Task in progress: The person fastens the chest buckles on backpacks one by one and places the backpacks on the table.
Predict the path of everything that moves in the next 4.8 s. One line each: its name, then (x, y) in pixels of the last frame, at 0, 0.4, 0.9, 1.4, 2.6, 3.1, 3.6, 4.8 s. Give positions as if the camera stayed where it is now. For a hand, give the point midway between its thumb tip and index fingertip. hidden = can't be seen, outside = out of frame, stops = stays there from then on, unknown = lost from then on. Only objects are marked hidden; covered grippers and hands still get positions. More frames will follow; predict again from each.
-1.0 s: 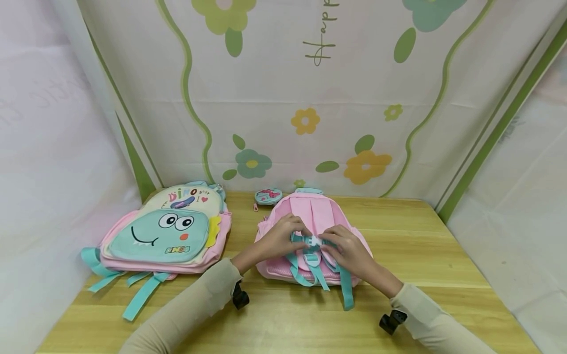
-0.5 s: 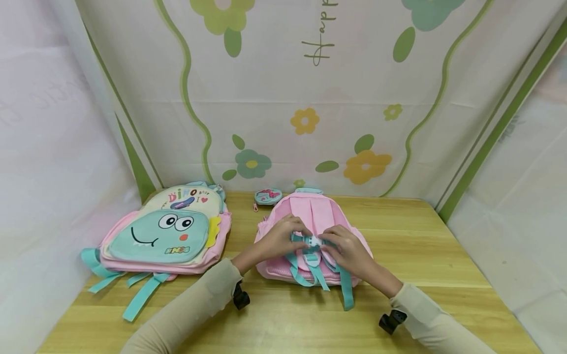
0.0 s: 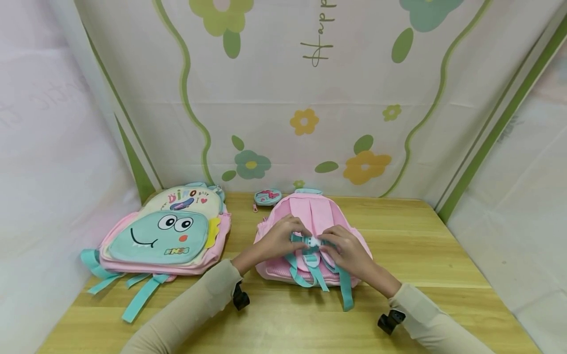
left hand: (310, 245) (311, 245) (312, 245) (312, 246) (309, 252) (308, 253) (305, 251) (238, 219)

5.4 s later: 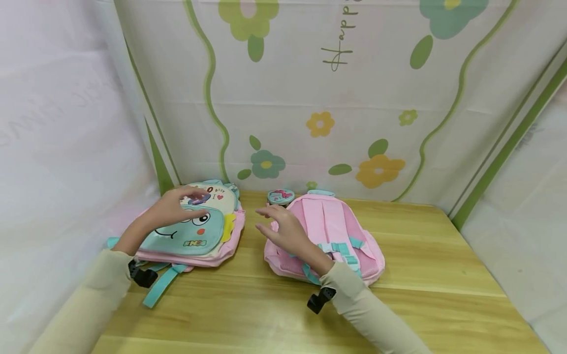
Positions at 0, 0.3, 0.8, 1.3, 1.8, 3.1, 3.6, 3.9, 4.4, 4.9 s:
pink backpack with teal dinosaur front: (186, 226) (186, 226) (186, 226) (187, 225) (186, 226) (190, 226) (198, 227) (207, 227) (217, 226) (228, 224)
left hand: (205, 205) (190, 207) (171, 213) (160, 217) (156, 220) (156, 232) (161, 238) (167, 240) (178, 242) (190, 242)
right hand: (255, 220) (247, 221) (235, 231) (231, 236) unknown

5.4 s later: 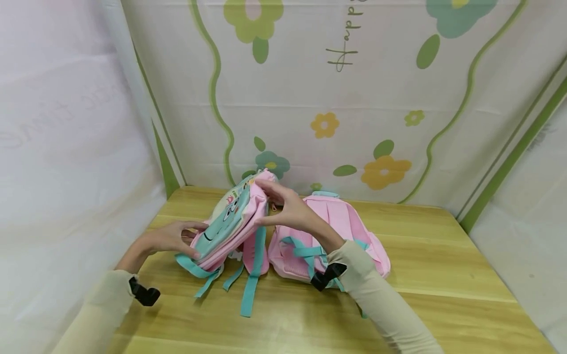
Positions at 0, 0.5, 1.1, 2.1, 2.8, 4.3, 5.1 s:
pink backpack with teal dinosaur front: (235, 222) (236, 221) (240, 217) (249, 211) (245, 211) (237, 207) (228, 206)
left hand: (201, 242) (201, 243) (210, 242) (237, 242) (217, 192) (214, 177) (199, 178)
right hand: (255, 202) (242, 196) (236, 188) (234, 180) (225, 183) (242, 199) (249, 225)

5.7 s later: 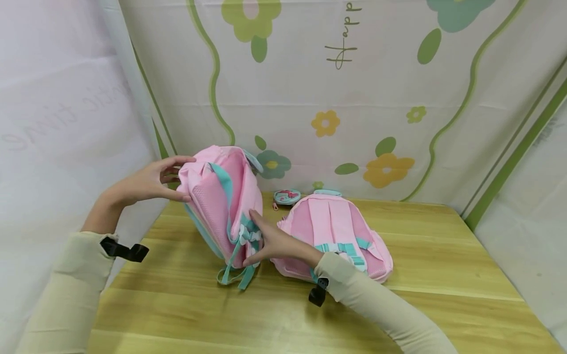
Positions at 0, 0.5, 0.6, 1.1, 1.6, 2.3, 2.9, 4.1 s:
pink backpack with teal dinosaur front: (222, 205) (216, 206) (215, 207) (211, 209) (208, 211) (212, 216) (218, 225) (220, 230)
left hand: (190, 180) (178, 184) (176, 185) (169, 191) (163, 196) (164, 205) (167, 222) (168, 237)
right hand: (245, 235) (242, 239) (243, 240) (246, 244) (245, 243) (249, 245) (248, 250) (247, 253)

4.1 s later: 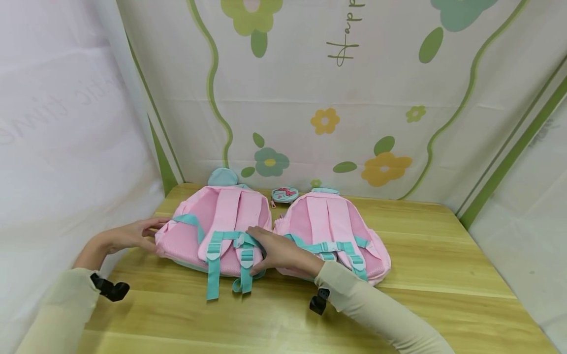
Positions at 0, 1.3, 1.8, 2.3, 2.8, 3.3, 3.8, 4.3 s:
left hand: (163, 236) (165, 234) (193, 220) (223, 225) (229, 237) (231, 242) (230, 242) (231, 236)

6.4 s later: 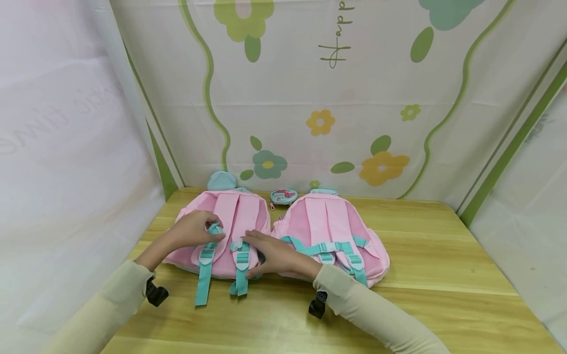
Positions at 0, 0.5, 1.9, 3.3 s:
left hand: (219, 237) (215, 236) (207, 239) (209, 242)
right hand: (240, 259) (237, 257) (222, 253) (225, 248)

